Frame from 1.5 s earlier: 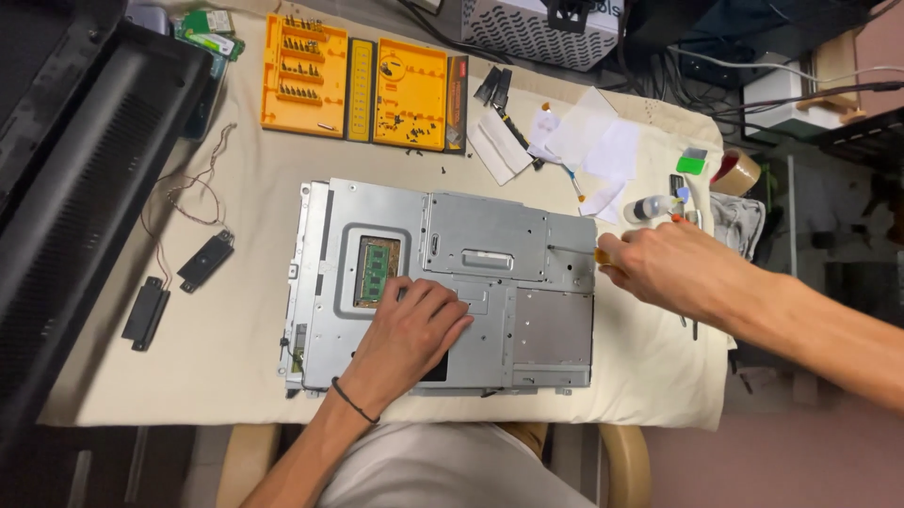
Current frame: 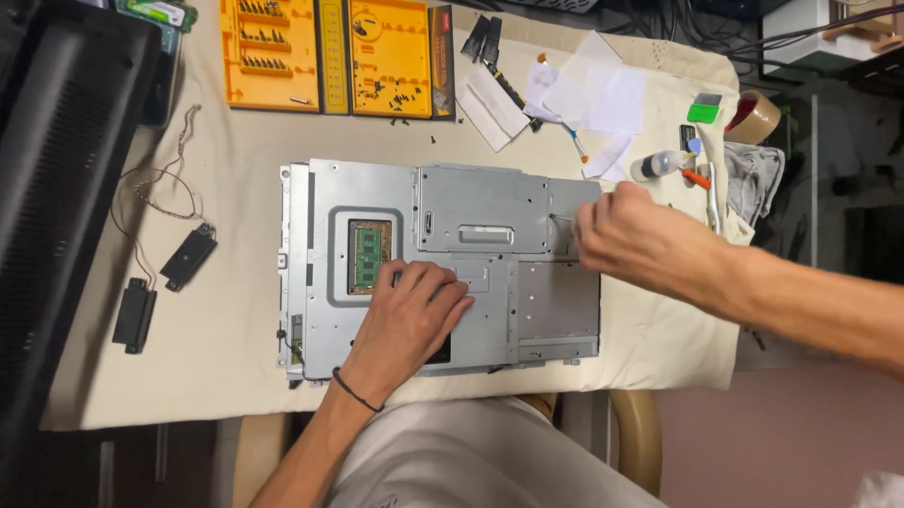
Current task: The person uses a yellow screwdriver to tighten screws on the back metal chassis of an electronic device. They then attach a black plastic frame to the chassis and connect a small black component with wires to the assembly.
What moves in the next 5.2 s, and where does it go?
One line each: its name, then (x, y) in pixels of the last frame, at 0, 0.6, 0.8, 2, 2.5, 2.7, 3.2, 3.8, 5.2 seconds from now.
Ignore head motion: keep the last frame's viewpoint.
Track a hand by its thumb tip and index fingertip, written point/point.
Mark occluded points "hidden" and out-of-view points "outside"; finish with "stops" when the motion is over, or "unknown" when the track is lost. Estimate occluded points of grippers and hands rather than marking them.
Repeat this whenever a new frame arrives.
yellow-handled screwdriver: (573, 220) (571, 217) (579, 219) (596, 206) (640, 254) (645, 270) (692, 291) (706, 340) (573, 322)
left hand: (467, 299)/(462, 293) (467, 300)/(462, 292) (466, 301)/(462, 293) (466, 301)/(462, 293) (469, 296)/(460, 293) (470, 295)/(463, 291) (472, 292)/(469, 287) (489, 325)/(496, 309) (310, 321)/(310, 289)
right hand: (619, 227)/(633, 239) (623, 234)/(621, 218) (633, 230)/(626, 220) (642, 225)/(633, 217) (651, 270)/(652, 245) (659, 284)/(665, 271) (694, 301)/(704, 288) (698, 345)/(716, 332) (571, 334)/(585, 316)

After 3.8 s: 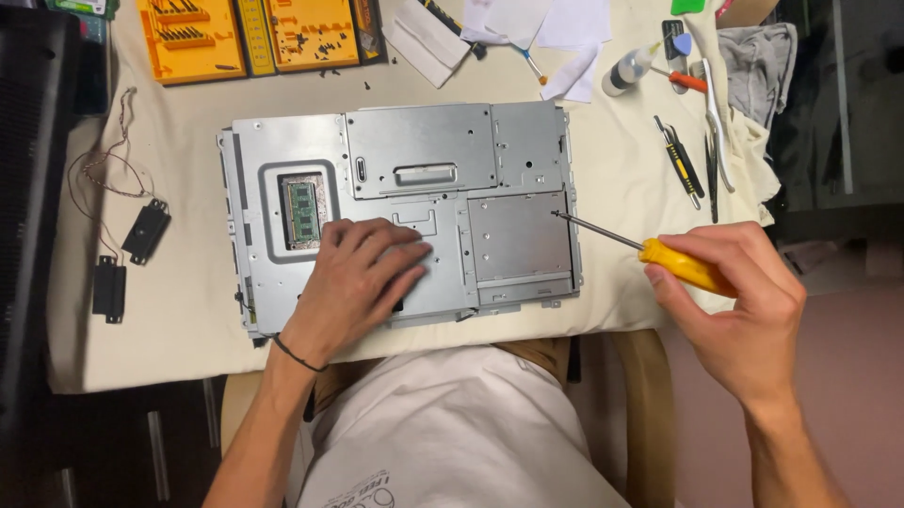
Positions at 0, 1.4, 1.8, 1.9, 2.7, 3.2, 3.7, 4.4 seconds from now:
yellow-handled screwdriver: (658, 254) (522, 257) (576, 219) (595, 203) (575, 111) (560, 108) stops
left hand: (422, 266)/(427, 249) (231, 275)/(230, 245) (301, 251)/(289, 218) (320, 247)/(312, 215) (329, 216)/(341, 194) stops
right hand: (652, 262)/(667, 243) (522, 270)/(534, 248) (586, 240)/(617, 208) (607, 216)/(647, 187) (583, 118)/(628, 48) (567, 120)/(608, 50) (566, 123)/(607, 55) (561, 123)/(598, 55)

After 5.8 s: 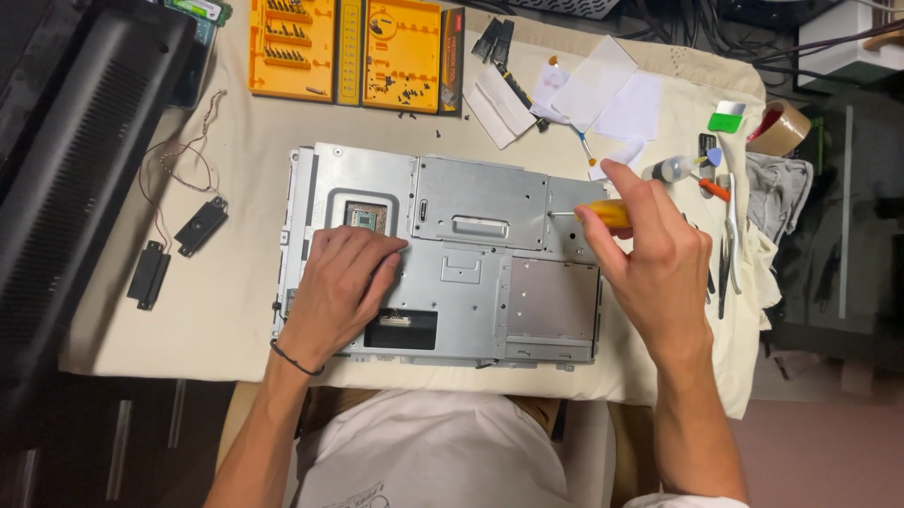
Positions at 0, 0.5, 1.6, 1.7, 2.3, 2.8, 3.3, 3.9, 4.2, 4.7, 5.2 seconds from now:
right hand: (582, 208)/(604, 166) (592, 211)/(615, 181) (597, 213)/(622, 174) (594, 205)/(619, 174) (592, 210)/(624, 189) (590, 223)/(601, 193) (583, 193)/(624, 193) (602, 229)/(588, 216) (596, 212)/(601, 192) (585, 196)/(616, 208) (570, 203)/(621, 194)

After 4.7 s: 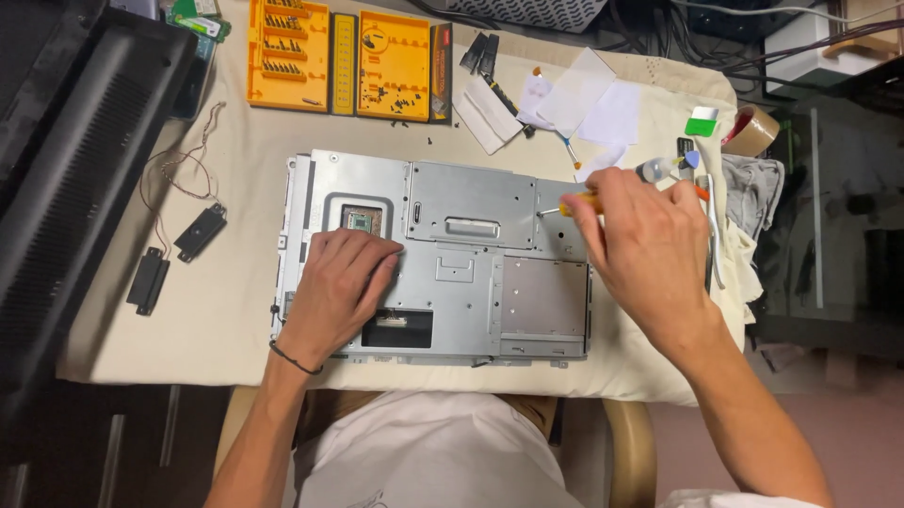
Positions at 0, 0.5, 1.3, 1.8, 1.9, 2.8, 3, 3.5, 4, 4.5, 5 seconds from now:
yellow-handled screwdriver: (576, 206) (580, 210) (582, 197) (653, 182) (674, 197) (531, 166) (487, 124) (529, 118) (539, 109) stops
silver metal device chassis: (435, 258) (435, 258) (435, 258) (435, 258) (435, 258) (435, 258) (435, 258) (435, 258) (435, 258) (444, 269) (439, 299)
left hand: (390, 259)/(398, 252) (392, 258)/(399, 253) (398, 258)/(403, 251) (398, 258)/(404, 250) (398, 258)/(404, 250) (395, 257)/(403, 250) (393, 258)/(399, 252) (394, 257)/(400, 251) (308, 243)/(308, 211) (316, 270)/(306, 224) (304, 301)/(299, 256)
right hand: (571, 192)/(600, 202) (557, 200)/(605, 190) (567, 213)/(590, 190) (640, 177)/(670, 167) (665, 193)/(678, 175) (515, 174)/(517, 163) (467, 138)/(466, 128) (525, 127)/(529, 101) (609, 261)/(607, 243) (573, 309)/(589, 270) (591, 335)/(584, 298)

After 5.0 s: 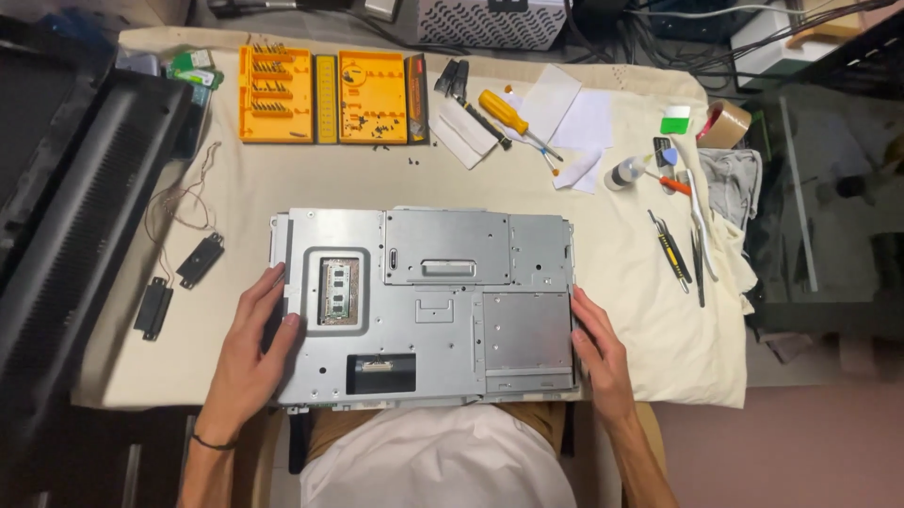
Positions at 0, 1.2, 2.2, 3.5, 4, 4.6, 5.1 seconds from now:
silver metal device chassis: (425, 308) (444, 296) stops
left hand: (292, 317)/(287, 275) (556, 346)/(561, 315) (572, 309)/(566, 286) (579, 312)/(568, 287) stops
right hand: (576, 332)/(569, 297) (582, 257)/(572, 249) (578, 260)/(572, 250) (570, 258)/(567, 253) stops

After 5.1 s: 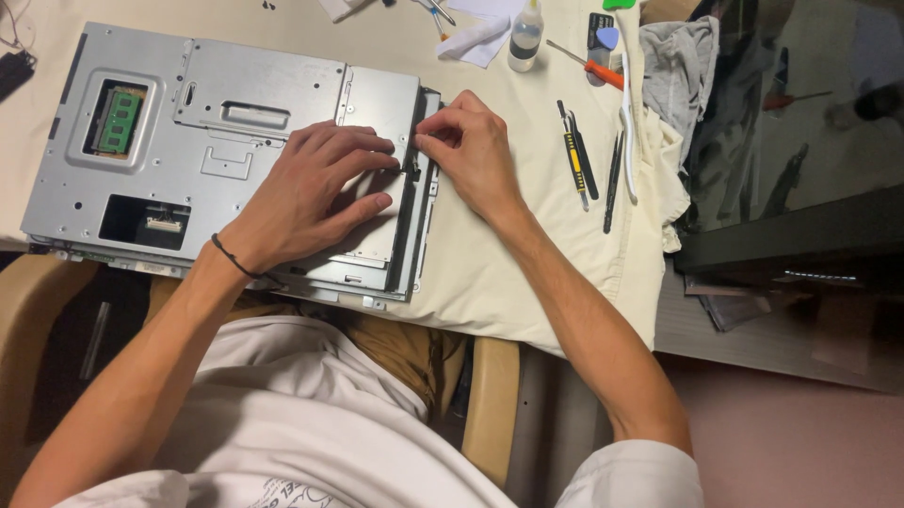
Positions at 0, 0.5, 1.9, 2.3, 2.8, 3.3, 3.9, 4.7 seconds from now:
left hand: (393, 201)/(393, 168) (388, 208)/(395, 170) (388, 220)/(396, 171) stops
right hand: (420, 140)/(419, 131) (419, 136)/(416, 138) (416, 143)/(412, 141) (421, 138)/(417, 143) (419, 138)/(419, 143) (421, 133)/(421, 142) (425, 120)/(422, 129) (420, 141)/(426, 141)

